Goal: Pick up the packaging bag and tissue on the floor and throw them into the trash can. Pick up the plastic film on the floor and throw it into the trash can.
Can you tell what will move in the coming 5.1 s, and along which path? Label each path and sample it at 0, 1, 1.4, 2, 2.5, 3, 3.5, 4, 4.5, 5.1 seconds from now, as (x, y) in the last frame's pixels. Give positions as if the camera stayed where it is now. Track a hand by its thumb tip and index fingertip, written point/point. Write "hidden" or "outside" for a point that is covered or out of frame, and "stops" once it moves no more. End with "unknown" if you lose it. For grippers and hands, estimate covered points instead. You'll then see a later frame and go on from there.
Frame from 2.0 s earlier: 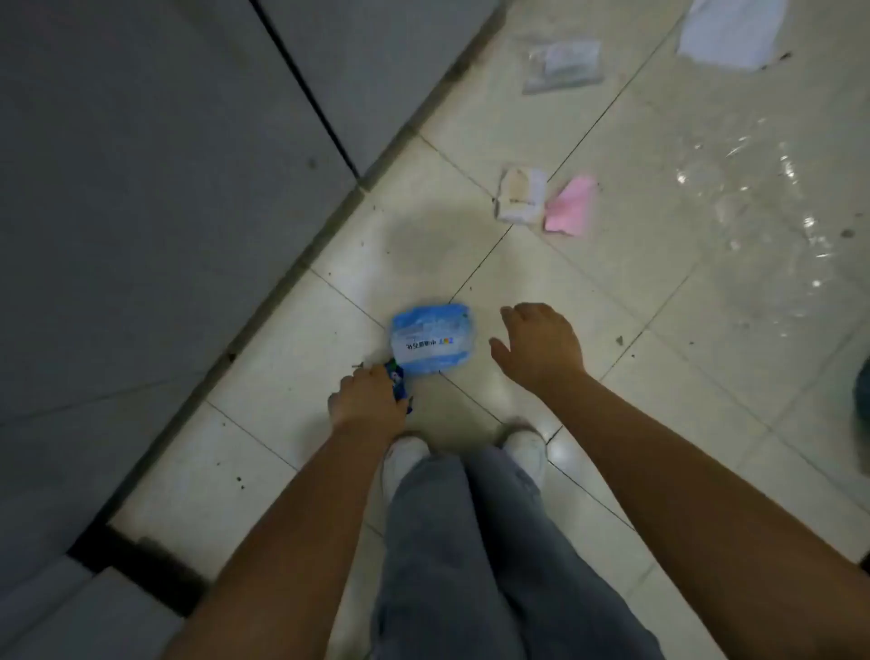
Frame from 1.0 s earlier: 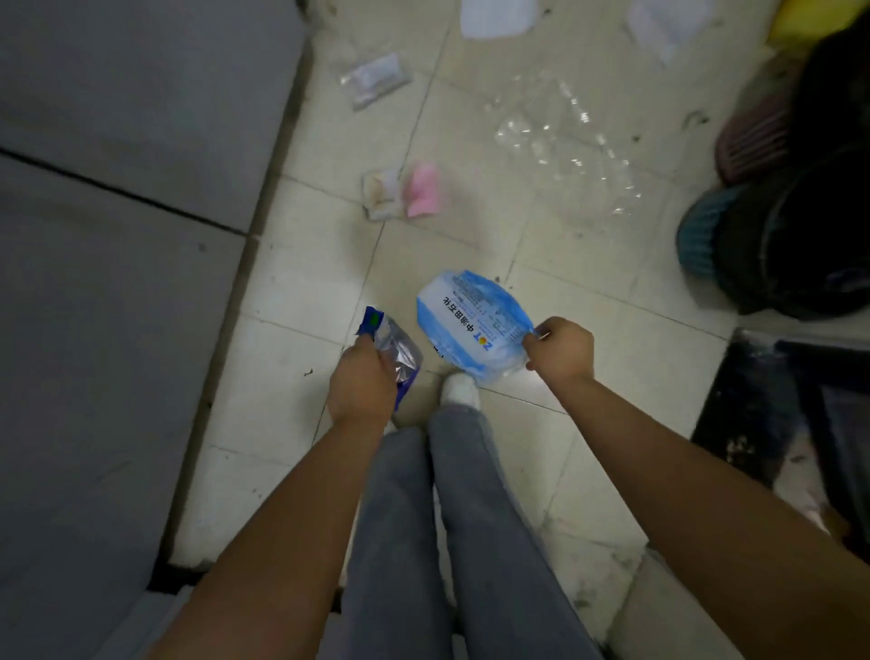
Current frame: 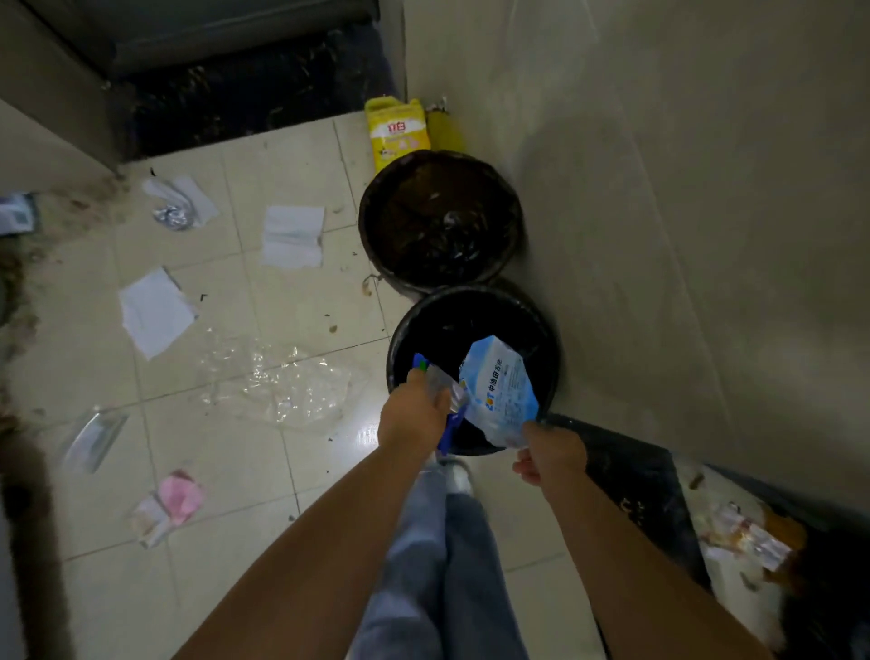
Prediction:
light blue packaging bag: (498, 391) (460, 368) stops
white and beige packet: (151, 520) (151, 520) (151, 520) (176, 529) (131, 520) (234, 400) (432, 359) (458, 353) (479, 348) (479, 348)
pink tissue: (181, 497) (181, 497) (181, 497) (173, 518) (88, 499) (206, 394) (467, 361) (422, 342) hidden hidden
left hand: (441, 387)/(420, 378) outside (4, 601)/outside (125, 520)/(129, 516) (14, 532)/(33, 536) (31, 439)/(58, 438) (371, 355)/(365, 351) (268, 393)/(255, 337) outside (79, 437)/(72, 421)
right hand: (523, 432)/(518, 451) (127, 457)/(152, 409) (59, 544)/(84, 515) (176, 495)/(184, 496) (115, 491)/(98, 508) (248, 416)/(255, 429) (492, 387)/(503, 375) (344, 375)/(387, 327) (57, 434)/(107, 390) (160, 406)/(181, 376)

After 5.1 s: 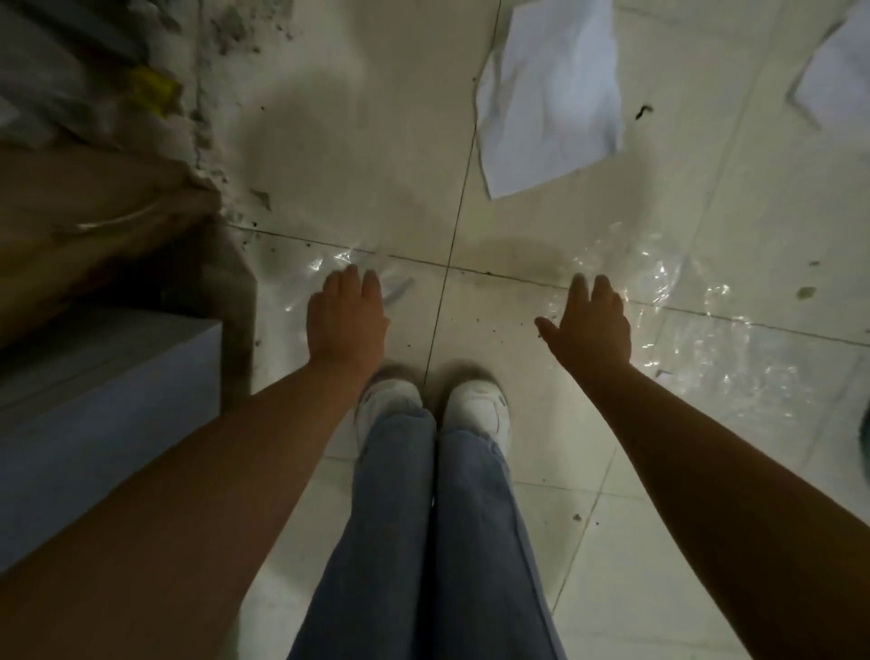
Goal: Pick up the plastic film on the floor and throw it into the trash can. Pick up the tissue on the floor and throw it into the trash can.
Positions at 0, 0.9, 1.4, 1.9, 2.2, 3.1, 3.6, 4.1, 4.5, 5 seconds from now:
small clear plastic wrapper: (356, 276) (542, 291) hidden hidden hidden hidden hidden hidden hidden hidden
large clear plastic film: (693, 333) (752, 361) hidden hidden hidden outside outside stops
left hand: (384, 312)/(364, 268) (425, 451)/(466, 413) unknown
right hand: (537, 319)/(580, 274) (743, 413)/(716, 398) unknown

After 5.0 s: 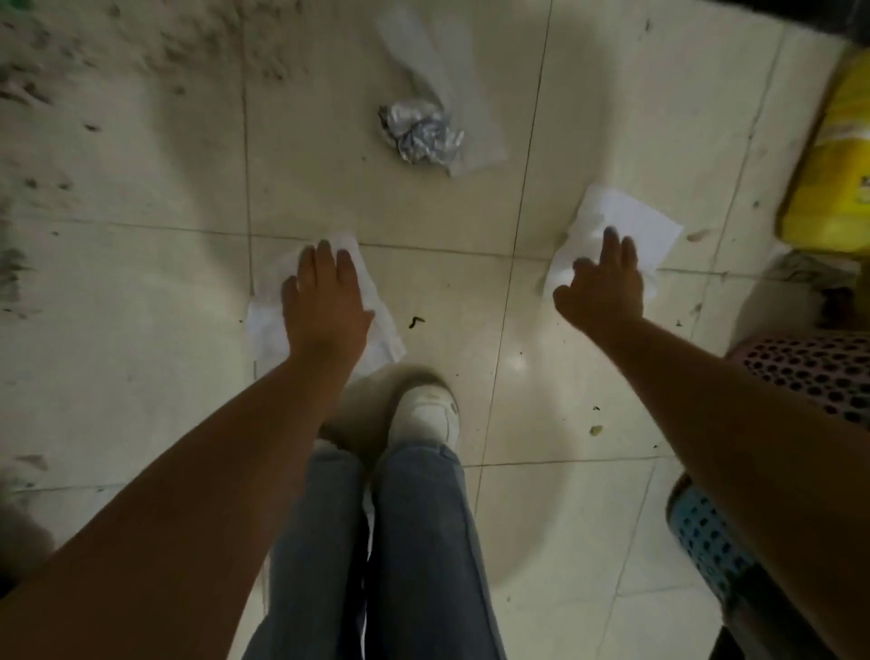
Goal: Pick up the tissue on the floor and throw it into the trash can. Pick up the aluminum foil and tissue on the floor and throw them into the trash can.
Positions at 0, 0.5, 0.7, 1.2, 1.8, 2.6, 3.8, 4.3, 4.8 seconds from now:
white tissue sheet: (324, 310) (337, 331) (421, 318) outside (864, 601) (850, 606) stops
creased white tissue: (614, 242) (600, 262) (605, 323) outside outside outside hidden hidden hidden
crumpled aluminum foil: (420, 132) (420, 132) (420, 132) (420, 132) (420, 132) (420, 132) (432, 151) (368, 136) outside
thin translucent white tissue: (446, 84) (446, 84) (446, 84) (446, 84) (446, 84) (446, 84) (433, 86) (452, 102) outside
left hand: (372, 306)/(332, 242) (329, 324)/(328, 321) (412, 308)/(394, 306) outside outside unknown
right hand: (563, 292)/(575, 276) (571, 297)/(578, 278) (614, 382)/(609, 333) outside outside unknown

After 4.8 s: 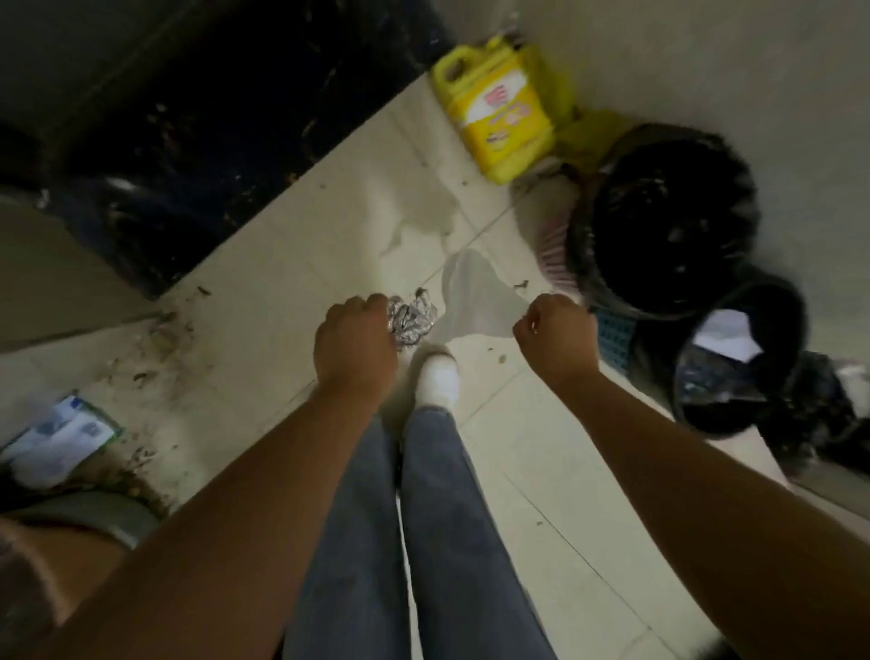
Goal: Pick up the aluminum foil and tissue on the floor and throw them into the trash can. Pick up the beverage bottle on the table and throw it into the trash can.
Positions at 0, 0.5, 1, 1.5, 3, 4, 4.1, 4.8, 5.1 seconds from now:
crumpled aluminum foil: (411, 318) (755, 382) (768, 384) hidden hidden hidden hidden hidden outside
thin translucent white tissue: (476, 297) (766, 371) (698, 346) stops
left hand: (383, 327)/(375, 305) (796, 393)/(773, 359) (799, 398)/(801, 361) outside unknown
right hand: (527, 313)/(530, 319) outside (823, 439)/(814, 430) outside unknown

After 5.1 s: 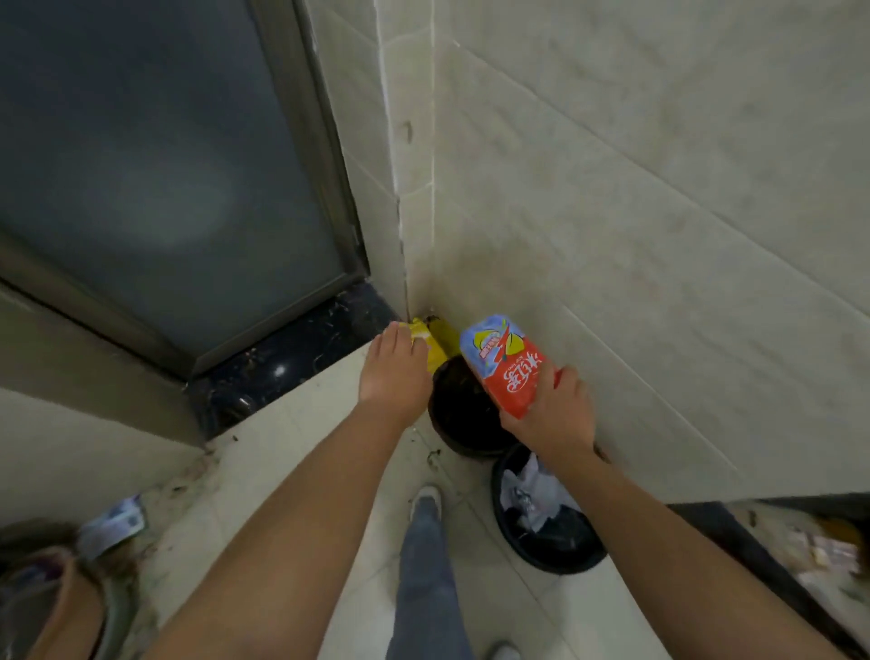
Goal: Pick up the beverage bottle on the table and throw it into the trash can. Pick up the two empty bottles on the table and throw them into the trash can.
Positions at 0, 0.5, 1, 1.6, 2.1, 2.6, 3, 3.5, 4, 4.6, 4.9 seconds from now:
red and blue iced tea bottle: (507, 365) (489, 414) (481, 414) (474, 414) stops
left hand: (432, 362)/(418, 322) (439, 375)/(434, 354) (414, 359)/(404, 339) outside unknown
right hand: (495, 438)/(540, 394) (470, 405)/(504, 393) (439, 364)/(452, 346) (74, 423)/(49, 356) unknown

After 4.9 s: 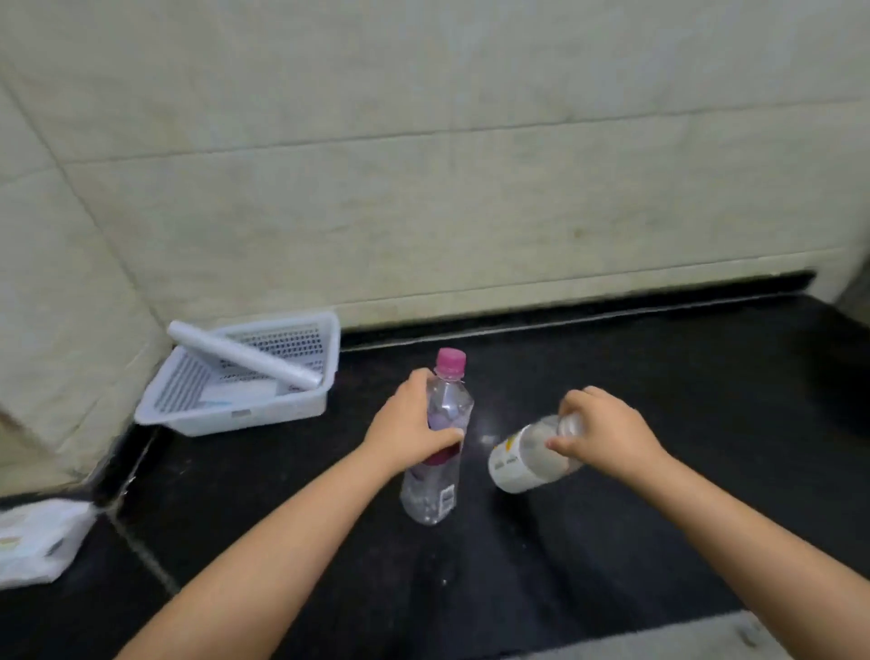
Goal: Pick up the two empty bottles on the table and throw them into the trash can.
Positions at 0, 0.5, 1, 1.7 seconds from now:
clear bottle with pink cap: (438, 438) outside hidden hidden
white-labelled bottle with yellow V: (536, 455) outside hidden hidden

